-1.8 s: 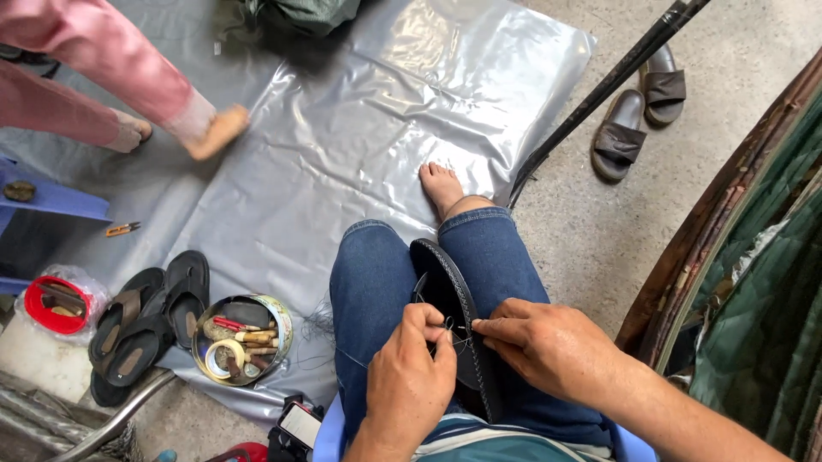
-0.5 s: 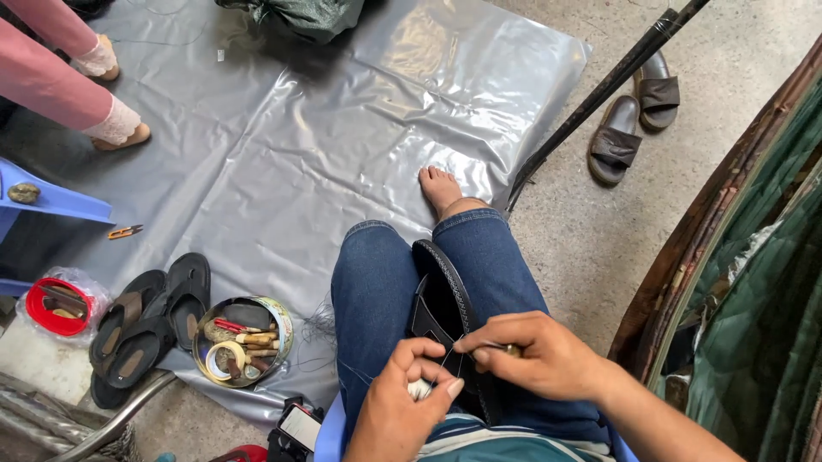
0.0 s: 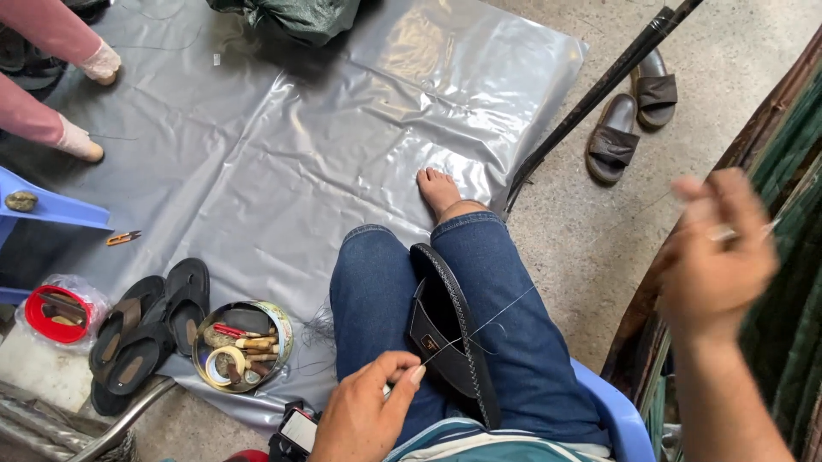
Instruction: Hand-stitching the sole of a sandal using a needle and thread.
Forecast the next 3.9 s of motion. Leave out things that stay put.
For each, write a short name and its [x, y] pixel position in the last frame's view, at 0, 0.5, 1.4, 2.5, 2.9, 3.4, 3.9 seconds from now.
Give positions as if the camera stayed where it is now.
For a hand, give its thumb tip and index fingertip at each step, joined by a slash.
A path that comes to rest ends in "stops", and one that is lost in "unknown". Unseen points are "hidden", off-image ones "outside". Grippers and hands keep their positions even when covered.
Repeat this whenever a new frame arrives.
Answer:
wooden-handled stitching awl: [735, 234] [510, 327] [497, 310] [490, 328] [484, 324] [476, 327] [471, 327]
thin sewing thread: [478, 331] [446, 350] [436, 340] [373, 369] [370, 366] [447, 352] [450, 336]
left hand: [416, 371]/[418, 363] [384, 431]/[404, 419] [393, 362]/[392, 359] [478, 344]/[477, 333] [475, 341]/[475, 333] [436, 382]/[434, 385] [449, 337]/[441, 324]
right hand: [680, 213]/[691, 190] [486, 336]/[484, 335] [496, 335]/[468, 308] [513, 342]/[486, 321] [500, 333]/[477, 321] [490, 340]/[473, 329] [485, 340]/[468, 324]

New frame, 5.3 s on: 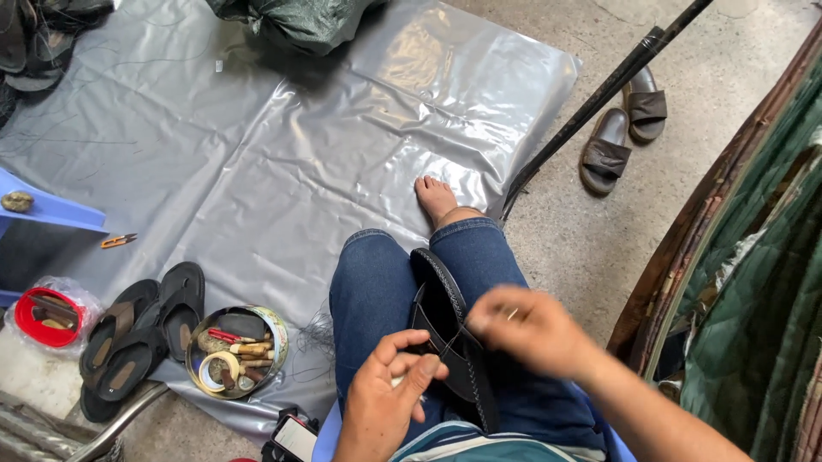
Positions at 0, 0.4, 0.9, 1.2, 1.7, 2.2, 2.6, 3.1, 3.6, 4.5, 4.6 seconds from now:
wooden-handled stitching awl: [509, 313] [548, 293] [513, 324] [517, 332] [513, 346] [486, 334] [482, 331] [488, 321] [481, 327] stops
thin sewing thread: [450, 344] [478, 334] [450, 344] [468, 337] [467, 353] [407, 336] [363, 356] [368, 356] [364, 357] [458, 337] [459, 332]
left hand: [433, 358]/[429, 341] [417, 382]/[424, 373] [405, 388]/[416, 331] [460, 358]/[455, 336] [463, 370]/[462, 346] [329, 345]/[310, 324] [462, 353]/[455, 339] [478, 344]/[477, 333] [471, 348]/[473, 337] [453, 344]/[459, 324] [457, 344]/[471, 319]
right hand: [488, 325]/[484, 316] [545, 292]/[540, 260] [489, 332]/[476, 327] [491, 338]/[479, 334] [486, 354]/[481, 345] [510, 349]/[479, 328] [508, 340]/[472, 326] [508, 336]/[481, 320] [496, 336]/[479, 325] [486, 342]/[468, 327] [498, 349]/[470, 327]

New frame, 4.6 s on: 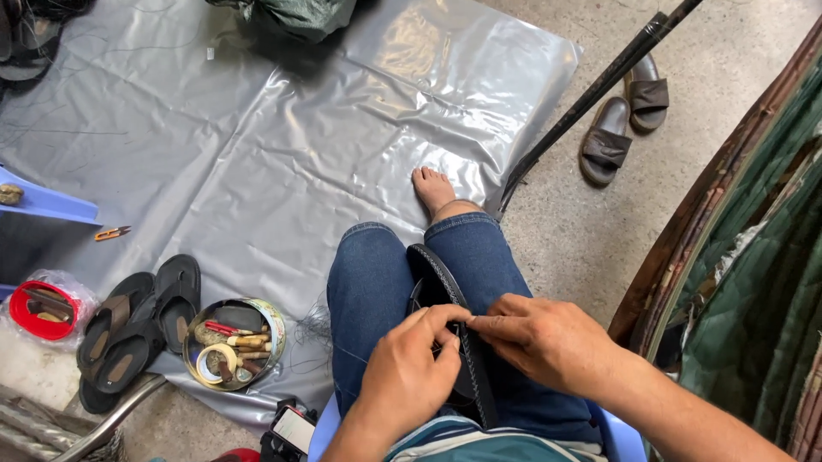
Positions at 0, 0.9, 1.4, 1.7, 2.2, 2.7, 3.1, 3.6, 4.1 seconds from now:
wooden-handled stitching awl: [473, 325] [505, 323] [646, 251] [499, 319] [510, 325] [517, 320] [524, 324] [510, 294] [475, 321]
thin sewing thread: [455, 330] [444, 343] [467, 324] [454, 331] [446, 345] [464, 329] [467, 332] [382, 327] [350, 319]
left hand: [452, 342]/[466, 317] [443, 363]/[436, 316] [413, 352]/[409, 339] [407, 371]/[411, 370] [414, 344]/[421, 327] [467, 354]/[452, 329] [451, 342]/[450, 312] [185, 320]/[172, 315] [462, 344]/[453, 333]
right hand: [494, 346]/[465, 324] [482, 333]/[468, 338] [645, 209]/[658, 206] [494, 324]/[483, 295] [480, 328]/[474, 324] [485, 329]/[475, 326] [488, 334]/[496, 341] [527, 317]/[495, 286] [498, 332]/[466, 318]

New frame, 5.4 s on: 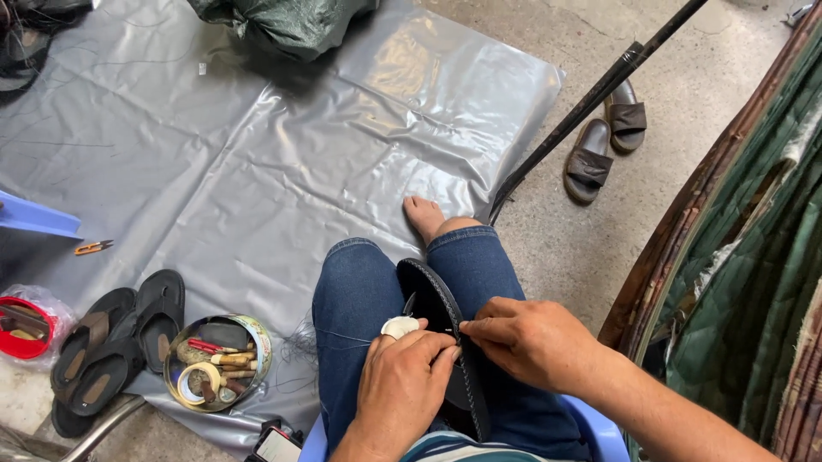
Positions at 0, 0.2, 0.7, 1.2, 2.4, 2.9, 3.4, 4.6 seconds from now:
wooden-handled stitching awl: [462, 331] [461, 329] [461, 333] [461, 334] [458, 356] [534, 295] [505, 336] [476, 328]
thin sewing thread: [349, 338] [351, 337] [446, 347] [447, 338] [430, 356] [465, 342] [440, 356] [377, 350]
left hand: [456, 350]/[454, 348] [445, 355]/[443, 357] [449, 356]/[455, 354] [434, 343]/[439, 328] [424, 358]/[421, 343] [406, 396]/[409, 398] [430, 400]/[424, 352] [193, 334]/[180, 319]
right hand: [475, 339]/[461, 330] [474, 342]/[460, 332] [474, 348]/[457, 334] [471, 348]/[455, 331] [444, 365]/[440, 359] [533, 297]/[524, 268] [476, 344]/[466, 339] [503, 343]/[469, 320]

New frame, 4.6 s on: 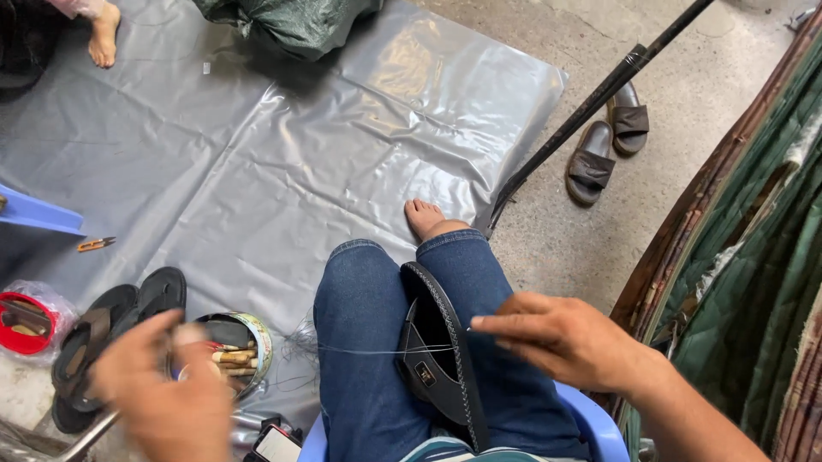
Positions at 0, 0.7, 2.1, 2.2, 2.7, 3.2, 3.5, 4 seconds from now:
wooden-handled stitching awl: [478, 329] [474, 335] [460, 333] [460, 332] [500, 322] [505, 324] [495, 330] [455, 347]
thin sewing thread: [379, 350] [353, 349] [446, 342] [443, 343] [477, 338] [451, 341] [444, 346] [420, 353]
left hand: [197, 333]/[185, 318] [464, 354]/[462, 347] [440, 344]/[443, 332] [430, 342]/[423, 324] [436, 338]/[459, 312] [440, 372]/[444, 319] [428, 385]/[428, 326] [422, 363]/[417, 320]
right hand: [505, 344]/[471, 321] [499, 349]/[470, 329] [479, 344]/[460, 331] [478, 344]/[458, 329] [526, 341]/[491, 309] [475, 332]/[476, 337] [473, 346]/[484, 354] [443, 354]/[431, 345]

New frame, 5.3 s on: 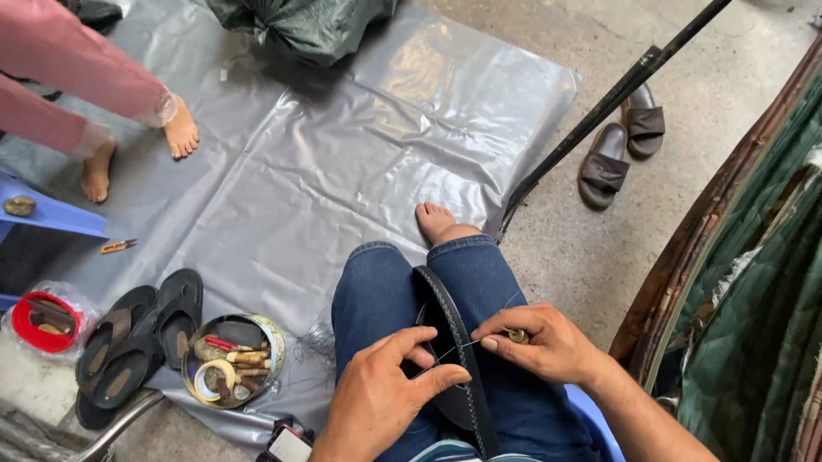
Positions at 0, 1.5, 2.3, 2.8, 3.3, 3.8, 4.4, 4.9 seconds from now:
wooden-handled stitching awl: [515, 335] [474, 331] [481, 329] [470, 330] [470, 329] [472, 332] [514, 320] [524, 304]
thin sewing thread: [460, 346] [433, 342] [360, 342] [356, 341] [459, 343] [461, 346] [465, 337] [470, 330]
left hand: [464, 370]/[437, 329] [408, 349]/[407, 326] [477, 350]/[475, 346] [461, 353]/[461, 345] [455, 347]/[459, 343] [450, 346]/[469, 310] [444, 358]/[451, 305] [446, 370]/[444, 317]
right hand: [484, 340]/[473, 336] [503, 340]/[466, 330] [505, 339]/[475, 325] [486, 339]/[467, 327] [487, 342]/[465, 329] [496, 349]/[471, 330] [481, 330]/[478, 328] [501, 307]/[495, 309]

